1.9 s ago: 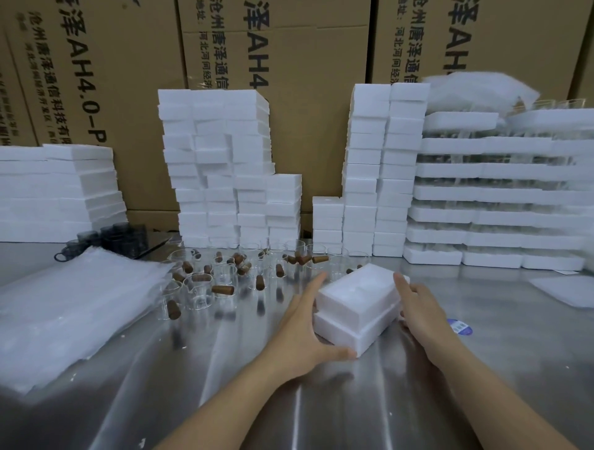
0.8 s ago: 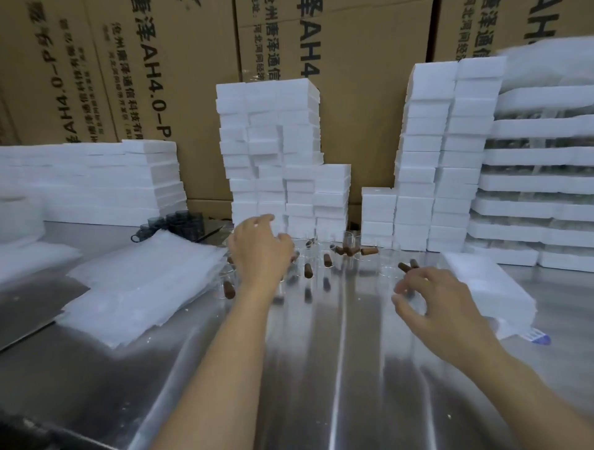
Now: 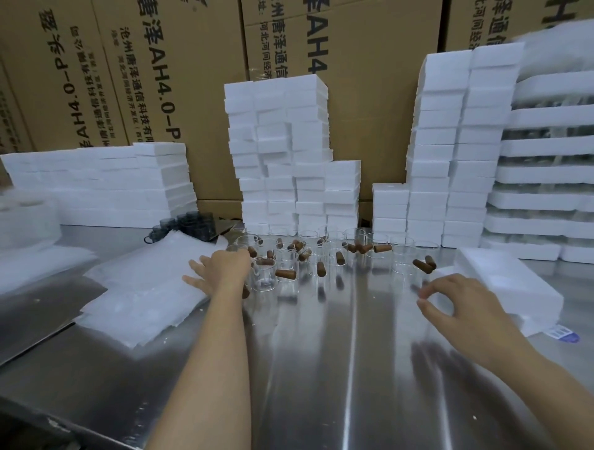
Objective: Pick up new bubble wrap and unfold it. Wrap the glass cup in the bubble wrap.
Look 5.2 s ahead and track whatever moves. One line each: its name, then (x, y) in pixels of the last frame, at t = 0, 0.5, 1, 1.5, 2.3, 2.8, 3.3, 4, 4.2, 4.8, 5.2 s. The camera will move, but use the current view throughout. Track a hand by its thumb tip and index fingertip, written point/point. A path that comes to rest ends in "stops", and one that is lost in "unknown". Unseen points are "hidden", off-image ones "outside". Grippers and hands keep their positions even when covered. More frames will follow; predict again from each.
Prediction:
bubble wrap sheet: (159, 269) (162, 269) (251, 216) (389, 299) (406, 307) (408, 330) (406, 324) (405, 333) (401, 331) (411, 312) (398, 322)
bubble wrap sheet: hidden hidden (248, 220) (387, 305) (400, 321) (452, 348) (452, 348) (452, 348) (452, 348) (452, 348) hidden
left hand: (234, 262)/(220, 265) (234, 260)/(212, 265) (297, 222)/(290, 212) (419, 323)/(426, 295) (431, 281)/(433, 286) (418, 309)/(402, 295) (352, 296)/(363, 292) (385, 285)/(373, 279) (375, 287)/(366, 273) (386, 263)/(400, 255) (349, 262)/(350, 259)
right hand: (419, 300)/(418, 300) (419, 301)/(418, 303) (413, 316)/(413, 289) (441, 315)/(458, 291) (449, 303)/(450, 297) (437, 295)/(449, 288) (452, 298)/(449, 306) (458, 315)/(463, 319) (455, 318)/(461, 324) (429, 318)/(453, 333) (436, 326)/(450, 341)

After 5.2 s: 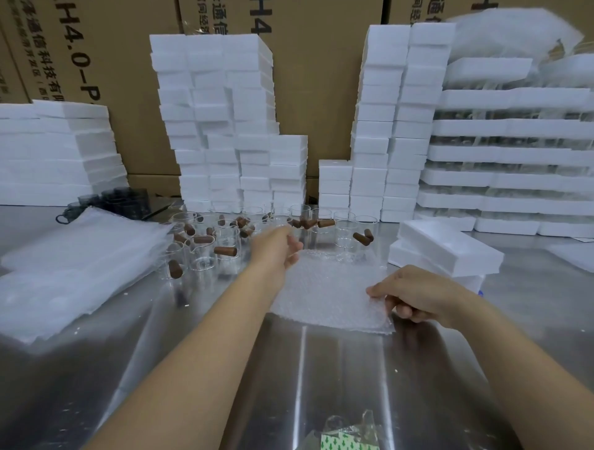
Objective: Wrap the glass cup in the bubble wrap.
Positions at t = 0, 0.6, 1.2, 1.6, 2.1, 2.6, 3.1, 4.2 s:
bubble wrap sheet: (332, 290) (332, 290) (335, 289) (348, 294) stops
glass cup with wooden handle: (202, 254) (202, 254) (240, 244) (375, 221) (360, 214) (349, 193) (353, 185) (356, 205)
left hand: (290, 235)/(292, 233) (232, 239)/(247, 241) (259, 221)/(269, 225) (374, 243)/(382, 260) (359, 231)/(338, 194) (357, 213)/(332, 169) (371, 209)/(335, 166) (374, 230)/(342, 177)
right hand: (369, 293)/(380, 305) (368, 292)/(380, 305) (369, 278)/(397, 289) (368, 234)/(355, 256) (372, 229)/(375, 247) (377, 216)/(378, 206) (402, 200)/(392, 202) (391, 212)/(391, 205)

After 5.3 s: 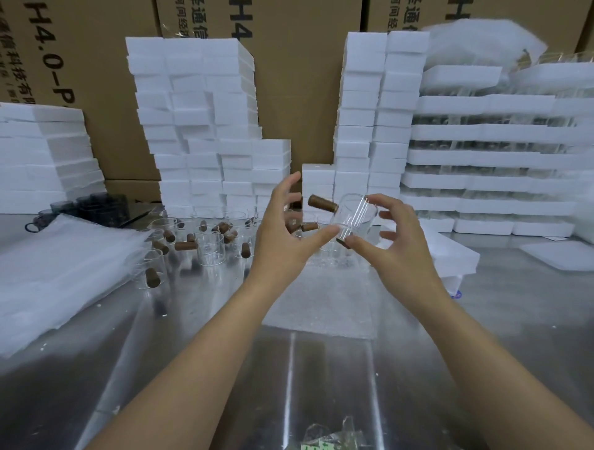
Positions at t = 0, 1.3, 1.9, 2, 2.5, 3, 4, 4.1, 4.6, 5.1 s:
bubble wrap sheet: (320, 298) (320, 298) (316, 296) (315, 296) (312, 295) (324, 278) (324, 275) (323, 267) (335, 236) (356, 239)
glass cup with wooden handle: (354, 217) (339, 224) (382, 216) (383, 217) (387, 218) (376, 219) (352, 221) (341, 225) (337, 235) (338, 235)
left hand: (342, 225)/(300, 172) (342, 234)/(338, 225) (345, 289)/(347, 291) (340, 287)/(344, 292) (341, 280)/(336, 286) (311, 235)/(315, 249) (314, 246)/(298, 271) (304, 231)/(291, 256) (360, 248)/(364, 236) (336, 214)/(333, 195)
right hand: (347, 236)/(366, 198) (359, 239)/(346, 251) (385, 232)/(376, 238) (384, 232)/(373, 237) (386, 232)/(375, 236) (379, 232)/(368, 238) (363, 235)/(355, 242) (359, 240)/(351, 248) (361, 253)/(359, 259) (359, 241)/(351, 240)

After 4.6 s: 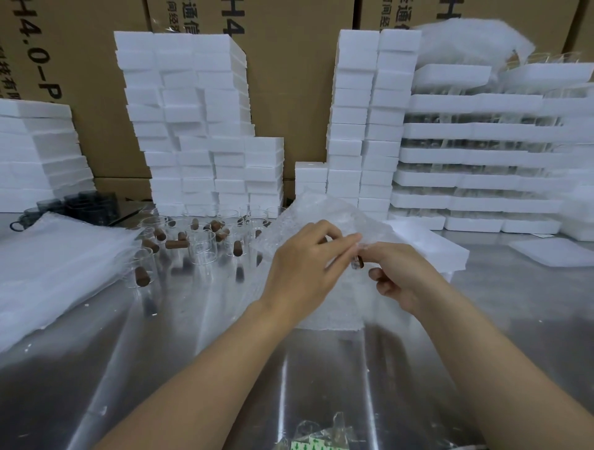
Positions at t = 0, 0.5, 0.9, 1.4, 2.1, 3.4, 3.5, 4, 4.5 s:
bubble wrap sheet: (325, 232) (346, 236) (338, 245) (359, 250) (353, 251) (323, 236) (321, 237) (337, 236) (327, 220)
glass cup with wooden handle: (329, 232) (330, 232) (312, 231) (318, 244) (308, 239) (293, 229) (295, 231) (315, 239) (308, 232)
left hand: (351, 245)/(356, 233) (328, 211)/(324, 192) (326, 228)/(313, 200) (350, 228)/(329, 208) (320, 215)/(320, 208) (290, 206)/(292, 207) (295, 207)/(300, 211) (318, 220)/(318, 227) (303, 205)/(311, 212)
right hand: (353, 250)/(351, 256) (351, 238)/(343, 238) (347, 250)/(338, 247) (334, 247)/(321, 246) (361, 259)/(351, 250) (375, 198)/(368, 194) (343, 220)/(369, 194) (366, 225)/(360, 216) (369, 199)/(356, 204)

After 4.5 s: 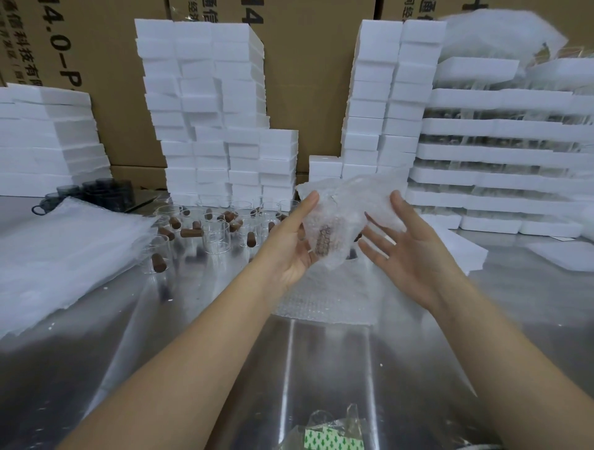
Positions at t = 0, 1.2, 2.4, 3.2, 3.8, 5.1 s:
bubble wrap sheet: (345, 213) (354, 232) (330, 245) (336, 239) (326, 233) (365, 206)
glass cup with wooden handle: (324, 225) (333, 245) (326, 245) (335, 241) (325, 233) (365, 209)
left hand: (321, 198)/(328, 205) (345, 220)/(344, 232) (335, 213)/(333, 232) (344, 208)/(343, 221) (323, 203)/(323, 218) (325, 206)/(332, 219)
right hand: (389, 194)/(374, 198) (366, 225)/(376, 219) (354, 241)/(344, 251) (359, 232)/(353, 232) (370, 243)/(359, 220) (379, 223)/(372, 237)

